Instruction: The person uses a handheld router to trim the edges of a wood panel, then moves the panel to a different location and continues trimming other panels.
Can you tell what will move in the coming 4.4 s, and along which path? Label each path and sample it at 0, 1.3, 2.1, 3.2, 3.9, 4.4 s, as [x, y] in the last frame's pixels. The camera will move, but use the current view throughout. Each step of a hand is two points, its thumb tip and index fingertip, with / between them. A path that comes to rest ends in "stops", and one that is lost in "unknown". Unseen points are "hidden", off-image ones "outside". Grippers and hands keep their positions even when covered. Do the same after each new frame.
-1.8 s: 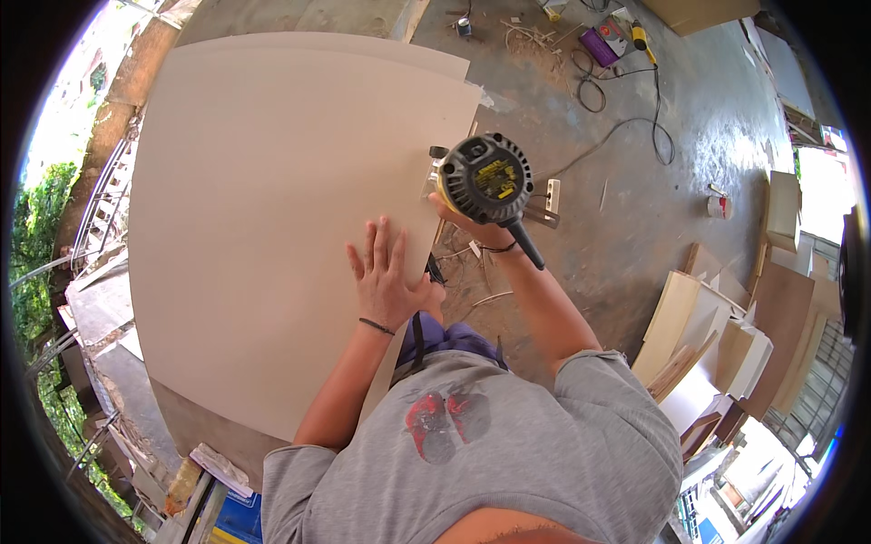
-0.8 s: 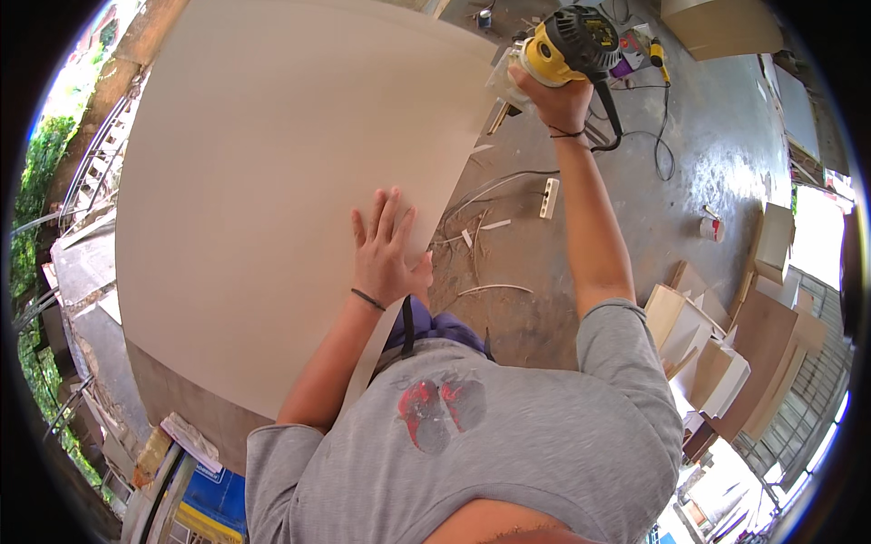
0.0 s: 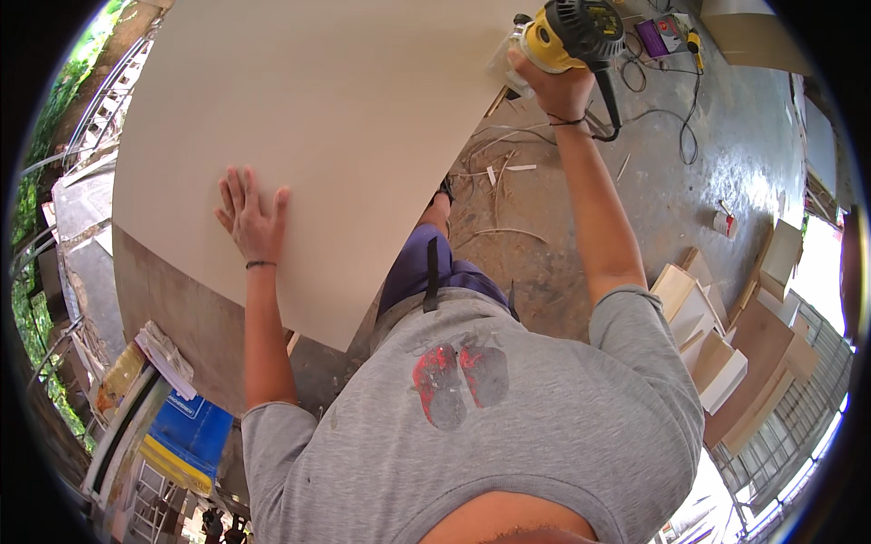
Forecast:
yellow and black handheld router: [563, 38] [409, 275] [366, 352] [533, 404] [573, 413] [602, 376]
large beige wood panel: [299, 116] [299, 116] [299, 116] [300, 57] [283, 55] [288, 91]
left hand: [284, 189]/[247, 166] [295, 154]/[252, 134] [349, 215]/[330, 157] [233, 228]/[226, 212] [479, 138]/[499, 107] [411, 291]/[426, 256]
right hand: [512, 56]/[538, 38] [363, 293]/[375, 273] [353, 357]/[367, 325] [503, 387]/[538, 387] [553, 395]/[585, 399] [578, 359]/[613, 360]

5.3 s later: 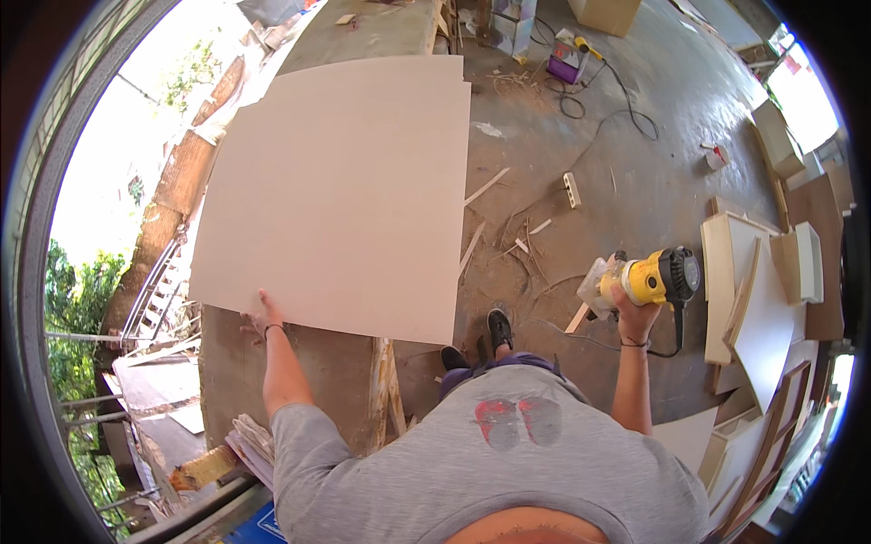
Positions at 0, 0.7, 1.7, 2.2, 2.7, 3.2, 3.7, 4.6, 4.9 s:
yellow and black handheld router: [652, 279] [628, 279] [508, 246] [499, 236] [492, 241] [491, 256] [493, 258] [486, 220] [480, 200]
right hand: [614, 286]/[640, 264] [586, 292]/[612, 265] [478, 277]/[482, 253] [468, 272]/[475, 245] [461, 276]/[470, 249] [460, 292]/[466, 266] [461, 294]/[466, 269] [461, 257]/[464, 235] [458, 236]/[462, 213]

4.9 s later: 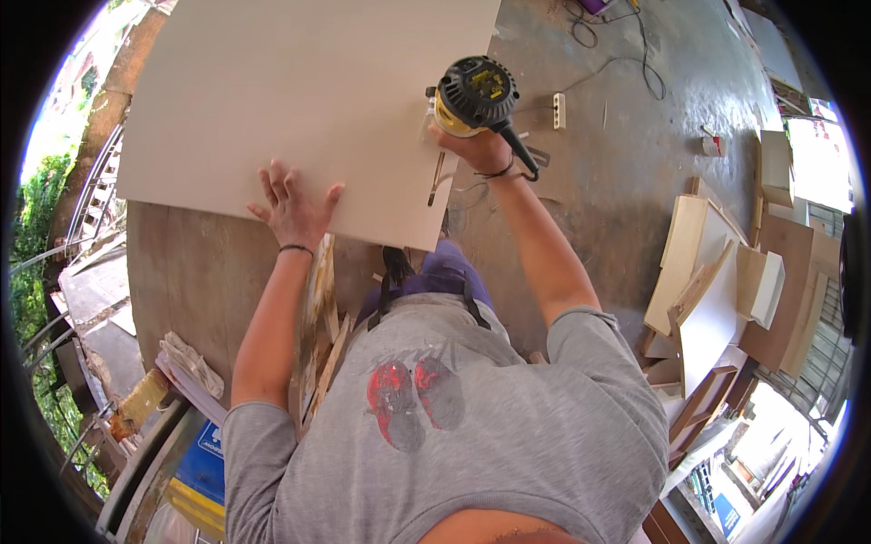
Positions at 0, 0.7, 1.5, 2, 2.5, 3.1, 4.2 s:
yellow and black handheld router: [471, 98] [479, 36] outside outside outside outside [628, 50]
left hand: [337, 188]/[295, 170] [328, 205]/[287, 183] [327, 221]/[284, 196] [328, 227]/[285, 197] unknown
right hand: [433, 135]/[443, 108] [445, 71]/[454, 46] [463, 10]/outside outside outside outside [584, 48]/[606, 35]

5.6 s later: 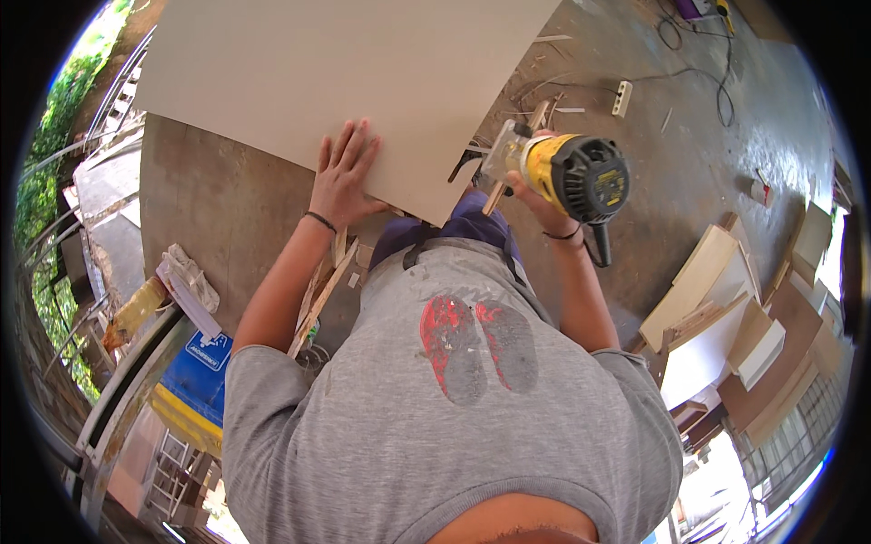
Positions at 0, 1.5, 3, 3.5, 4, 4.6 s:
yellow and black handheld router: [572, 174] [510, 183] [477, 200] [462, 213] [551, 136] [534, 77]
left hand: [390, 206]/[376, 138] [401, 184]/[394, 119] [396, 172]/[400, 117] [394, 169]/[397, 112] [388, 173]/[394, 119] [381, 180]/[387, 121]
right hand: [507, 181]/[535, 142] [450, 194]/[470, 168] [427, 210]/[440, 189] [413, 225]/[427, 209] [480, 151]/[504, 126] [476, 100]/[504, 76]

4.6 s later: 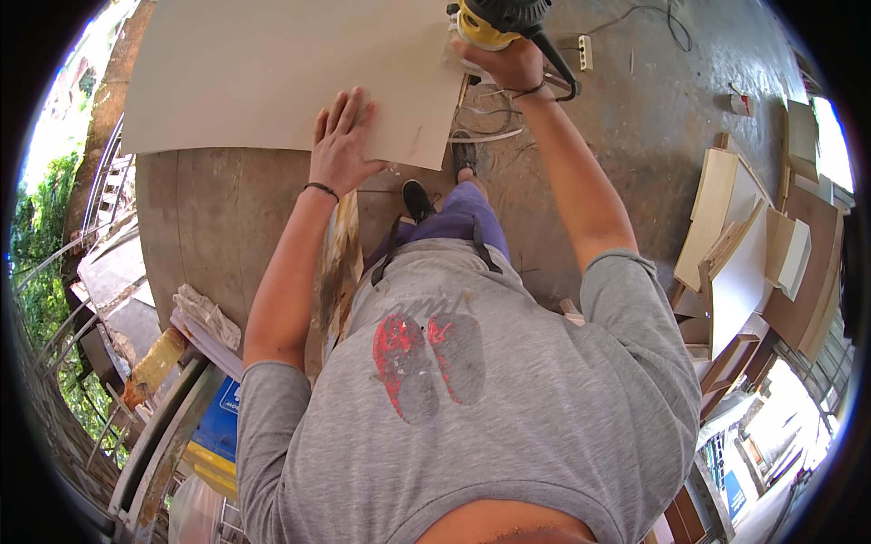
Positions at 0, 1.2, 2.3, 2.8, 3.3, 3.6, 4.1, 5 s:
yellow and black handheld router: [497, 18] [537, 188] [691, 136] [687, 178] [694, 190] [695, 181] [692, 180] [675, 208]
large beige wood panel: [293, 54] [293, 54] [296, 16] [287, 36] [305, 74] [308, 66] [309, 68] [325, 16]
left hand: [383, 163]/[373, 102] [446, 145]/[418, 94] [321, 137]/[300, 103] [486, 22]/[481, 13] [506, 155]/[500, 141] [301, 190]/[264, 202] [227, 216]/[212, 244] [235, 125]/[197, 144]
right hand: [452, 52]/[470, 27] [481, 206]/[501, 178] [651, 124]/[684, 116] [651, 165]/[682, 160] [663, 171]/[693, 174] [660, 165]/[693, 164] [658, 164]/[693, 161] [630, 186]/[665, 181]

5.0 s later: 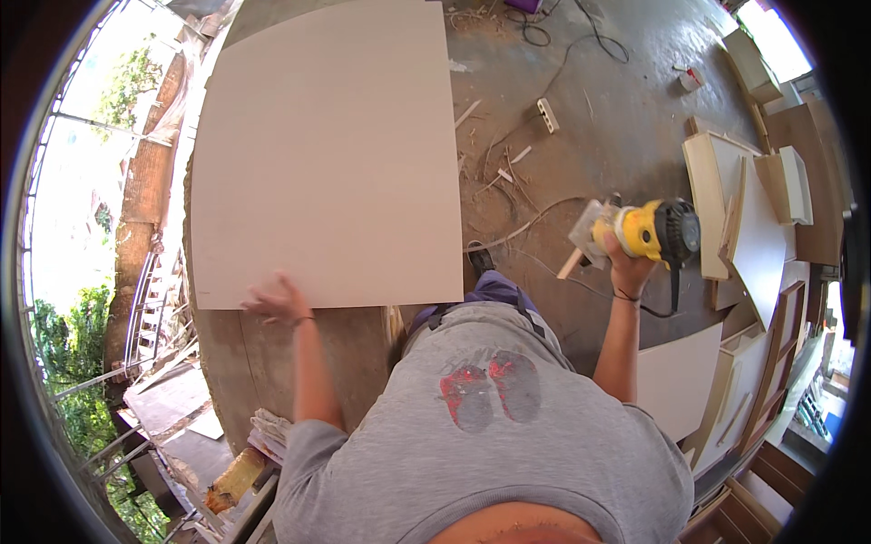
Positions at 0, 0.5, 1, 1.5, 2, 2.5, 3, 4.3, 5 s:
yellow and black handheld router: [649, 231] [528, 192] [476, 184] [466, 181] [464, 196] [464, 219] [470, 260] [549, 288] [555, 279]
large beige wood panel: [324, 163] [314, 202] stops
left hand: [277, 273]/[246, 291] [379, 316]/[333, 280] [394, 308]/[370, 266] [393, 301]/[372, 261] [395, 299]/[372, 258] unknown
right hand: [606, 234]/[634, 213] [496, 220]/[500, 195] [450, 225]/[453, 201] [443, 223]/[446, 196] [442, 238]/[445, 209] [443, 264]/[445, 235] [445, 296]/[448, 274] [507, 311]/[519, 287] [510, 302]/[520, 284]

